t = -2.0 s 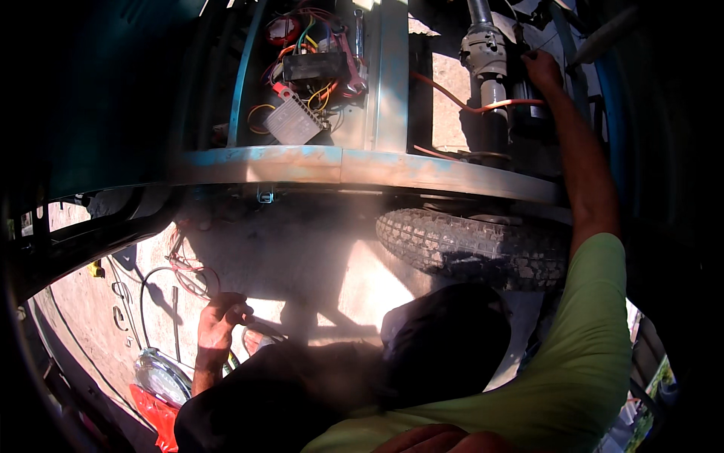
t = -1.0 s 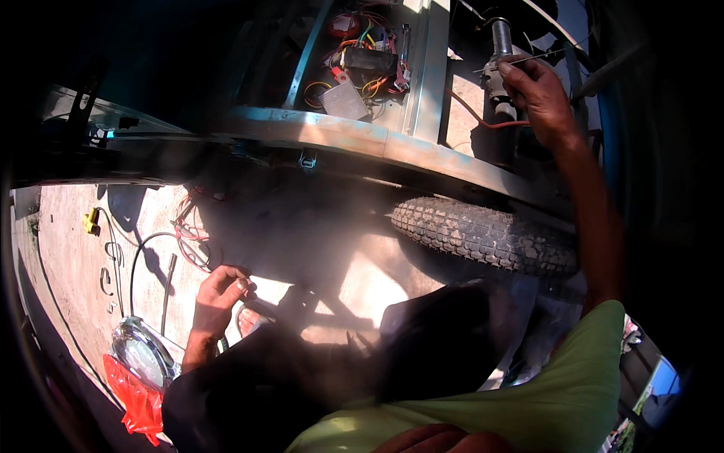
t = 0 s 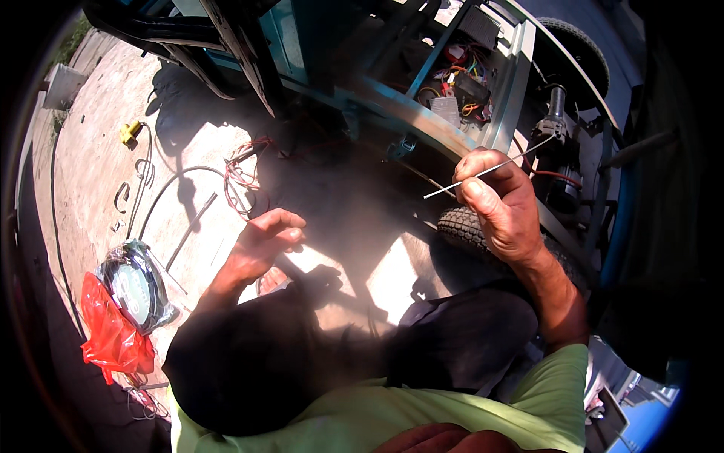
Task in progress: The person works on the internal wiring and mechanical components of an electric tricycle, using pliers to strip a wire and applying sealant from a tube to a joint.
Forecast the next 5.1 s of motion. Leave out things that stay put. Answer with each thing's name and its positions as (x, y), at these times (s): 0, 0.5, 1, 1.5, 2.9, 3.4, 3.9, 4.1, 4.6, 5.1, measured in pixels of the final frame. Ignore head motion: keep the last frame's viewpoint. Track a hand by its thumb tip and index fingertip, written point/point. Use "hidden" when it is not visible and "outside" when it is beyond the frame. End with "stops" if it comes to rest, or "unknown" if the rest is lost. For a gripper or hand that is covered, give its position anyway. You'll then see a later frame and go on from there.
thin metal wire: (496, 166) (467, 161) (460, 210) stops
left hand: (297, 231)/(301, 227) (326, 236)/(327, 225) (326, 228)/(324, 217) (277, 261)/(278, 250) (253, 272)/(252, 271) (342, 273)/(343, 266) (375, 279)/(370, 277) (343, 240)/(339, 233) (338, 118)/(339, 106) (335, 112)/(337, 100)
right hand: (466, 185)/(459, 176) (411, 250)/(413, 240) (409, 249)/(418, 245) (396, 245)/(407, 242) (410, 235)/(419, 234) (515, 235)/(512, 219) (546, 254)/(542, 240) (550, 257)/(547, 244) (548, 240)/(543, 236) (524, 235)/(521, 233)

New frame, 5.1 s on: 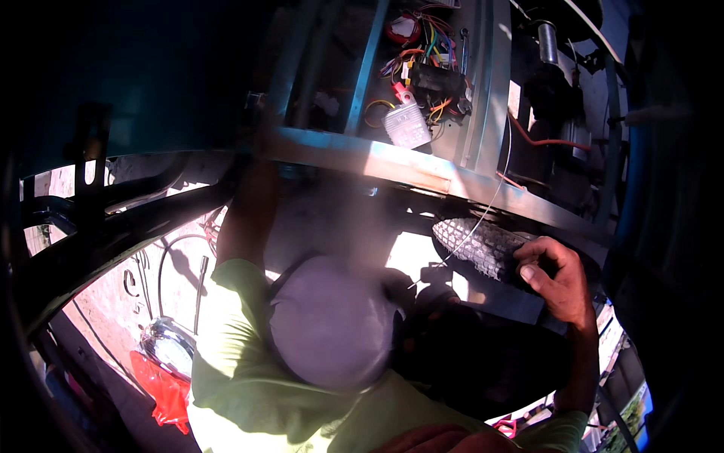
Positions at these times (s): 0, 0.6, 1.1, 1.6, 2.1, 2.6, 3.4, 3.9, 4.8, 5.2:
white sealant tube with nozzle: hidden hidden (493, 232) (396, 118) (408, 155) (465, 214) (491, 195) (524, 173) stops
left hand: (290, 121)/(288, 107) (253, 232)/(255, 210) (492, 240)/(487, 168) (434, 159)/(425, 102) (443, 172)/(435, 113) (478, 228)/(466, 188) (491, 217)/(499, 183) (489, 257)/(497, 200) (483, 253)/(494, 199) (480, 254)/(494, 197)
right hand: (522, 271)/(520, 259) (492, 266)/(486, 244) (492, 273)/(474, 241) (497, 253)/(489, 227) (501, 259)/(493, 239) (510, 267)/(499, 248) (479, 263)/(463, 241) (497, 249)/(484, 219) stops

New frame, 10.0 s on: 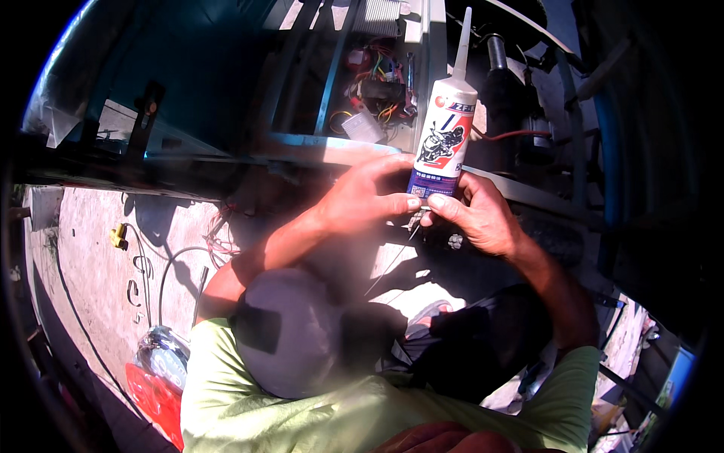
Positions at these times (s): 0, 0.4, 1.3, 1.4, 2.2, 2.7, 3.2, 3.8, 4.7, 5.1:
white sealant tube with nozzle: (445, 138) (421, 165) (430, 207) (431, 204) (440, 254) (451, 252) (497, 202) (463, 219) (460, 247) (472, 262)
yellow-handled pliers: hidden hidden hidden hidden hidden (234, 330) (234, 330) (238, 342) (253, 234) (406, 166)
left hand: (419, 205)/(430, 169) (396, 129)/(407, 110) (429, 163)/(433, 169) (429, 162)/(434, 167) (422, 176)/(429, 174) (316, 264)/(314, 260) (245, 339)/(235, 332) (265, 353)/(241, 340) (252, 267)/(256, 243) (373, 224)/(394, 177)
right hand: (432, 199)/(423, 189) (427, 216)/(417, 206) (414, 218)/(409, 192) (413, 216)/(411, 187) (442, 193)/(427, 207) (470, 175)/(450, 201) (553, 130)/(523, 150) (489, 150)/(479, 169) (452, 179)/(420, 214) (458, 178)/(430, 214)

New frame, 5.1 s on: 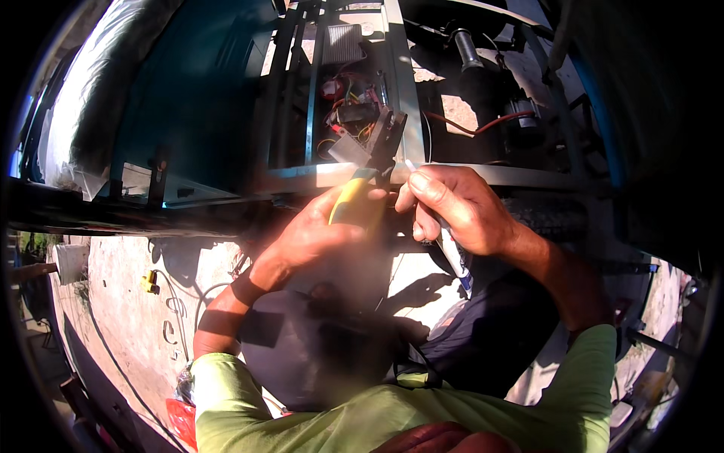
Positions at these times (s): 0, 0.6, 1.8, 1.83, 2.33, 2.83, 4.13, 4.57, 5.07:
white sealant tube with nozzle: (452, 249) (460, 248) (456, 250) (455, 250) (453, 252) (459, 250) (450, 265) (443, 259) (437, 257)
yellow-handled pliers: (366, 176) (378, 188) (371, 189) (371, 189) (365, 192) (362, 188) (351, 197) (332, 201) (334, 218)
left hand: (360, 233)/(375, 188) (369, 237)/(379, 194) (358, 233)/(368, 200) (359, 232)/(367, 199) (363, 224)/(362, 192) (358, 211)/(347, 187) (358, 232)/(352, 209) (334, 231)/(328, 210) (316, 229)/(316, 213)
right hand: (418, 175)/(406, 213) (416, 172)/(406, 206) (406, 180)/(399, 209) (406, 181)/(398, 209) (400, 182)/(397, 212) (400, 183)/(398, 205) (403, 230)/(389, 220) (396, 235)/(388, 222) (398, 237)/(388, 223)

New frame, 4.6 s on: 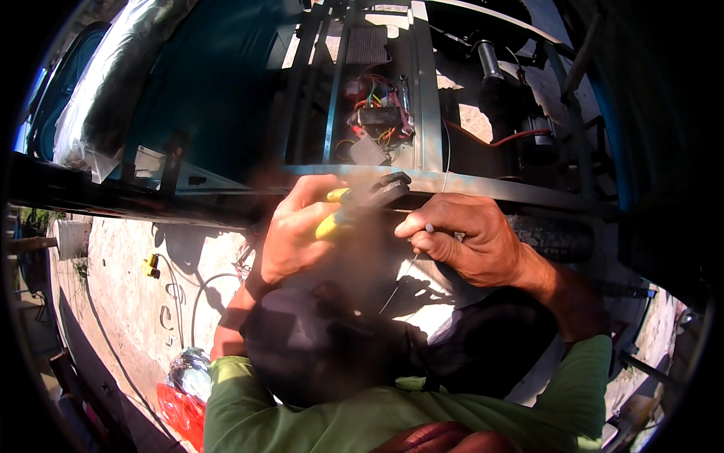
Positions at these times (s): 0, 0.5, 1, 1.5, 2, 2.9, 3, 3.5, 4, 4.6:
white sealant tube with nozzle: (458, 272) (452, 269) (446, 267) (440, 265) (456, 275) (460, 278) (459, 278) (451, 261) (442, 236) hidden
yellow-handled pliers: (354, 205) (355, 224) (355, 230) (358, 218) (376, 214) (376, 211) (376, 210) (374, 205) (351, 211) (362, 223)
left hand: (348, 233)/(344, 211) (330, 230)/(333, 214) (319, 229)/(318, 220) (341, 252)/(346, 224) (370, 260)/(377, 225) (361, 248)/(363, 221) (359, 246)/(358, 222) (357, 230)/(346, 214) (337, 240)/(342, 212) (327, 223)/(332, 213)
right hand: (415, 245)/(407, 231) (416, 246)/(407, 232) (415, 249)/(401, 229) (418, 230)/(404, 227) (417, 211)/(397, 228) (414, 212)/(394, 230) (414, 213)/(394, 232) (411, 206)/(402, 219) (418, 222)/(409, 216) (419, 241)/(407, 227)

